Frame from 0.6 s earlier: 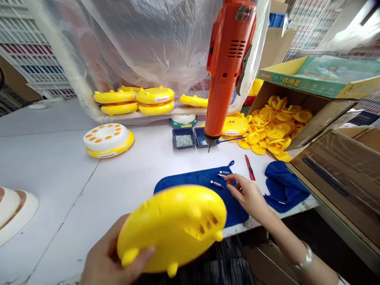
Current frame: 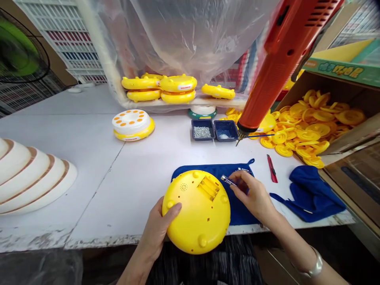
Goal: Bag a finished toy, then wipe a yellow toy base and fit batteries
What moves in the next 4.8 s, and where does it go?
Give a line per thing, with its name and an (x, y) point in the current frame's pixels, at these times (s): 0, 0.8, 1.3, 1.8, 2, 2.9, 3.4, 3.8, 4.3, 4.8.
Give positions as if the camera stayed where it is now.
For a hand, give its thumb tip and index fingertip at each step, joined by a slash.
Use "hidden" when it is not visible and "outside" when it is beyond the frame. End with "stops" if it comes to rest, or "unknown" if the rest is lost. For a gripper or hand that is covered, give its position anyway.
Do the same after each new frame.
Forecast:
dark blue AA battery: (228, 181) (211, 185) (211, 183) (209, 184) (211, 185) (213, 184) (210, 187) (208, 189) stops
dark blue AA battery: (243, 174) (243, 174) (243, 174) (243, 174) (243, 174) (243, 174) (243, 174) (243, 174) (241, 172) (214, 175)
right hand: (232, 186)/(229, 182) (217, 185)/(220, 186) (218, 182)/(219, 184) (217, 186)/(216, 186) (216, 187)/(216, 185) (217, 186)/(220, 184) (213, 192)/(213, 186) (210, 189)/(210, 191) (246, 173)/(243, 172) (217, 178)/(210, 170)

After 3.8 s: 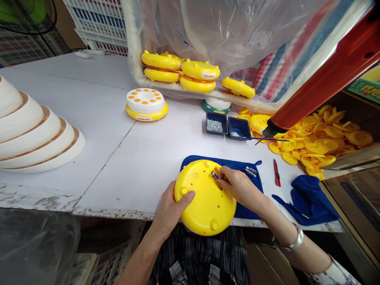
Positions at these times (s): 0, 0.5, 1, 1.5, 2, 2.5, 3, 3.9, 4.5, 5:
round yellow toy base: (205, 197) (203, 194) (204, 195) (205, 197) (205, 198) (205, 199) (206, 197) (205, 198) (205, 197) (222, 185)
dark blue AA battery: (250, 173) (247, 169) (226, 166) (219, 176) (219, 176) (222, 177) (223, 176) hidden hidden hidden
dark blue AA battery: (252, 169) (252, 169) (252, 169) (252, 169) (252, 169) (252, 167) (251, 165) (218, 180) (217, 175) hidden
left hand: (195, 189)/(189, 183) (195, 186)/(187, 180) (197, 186)/(189, 181) (195, 185)/(190, 182) (197, 185)/(190, 181) (197, 186)/(189, 181) (196, 187)/(189, 181) (195, 187)/(189, 183) (195, 186)/(189, 182) (217, 214)/(237, 206)
right hand: (218, 180)/(219, 181) (252, 171)/(250, 170) (228, 170)/(222, 162) (220, 173)/(213, 169) (221, 173)/(218, 173) (238, 164)/(232, 160) (249, 167)/(245, 164) (216, 180)/(213, 181) (219, 181)/(220, 183) (259, 175)/(239, 163)

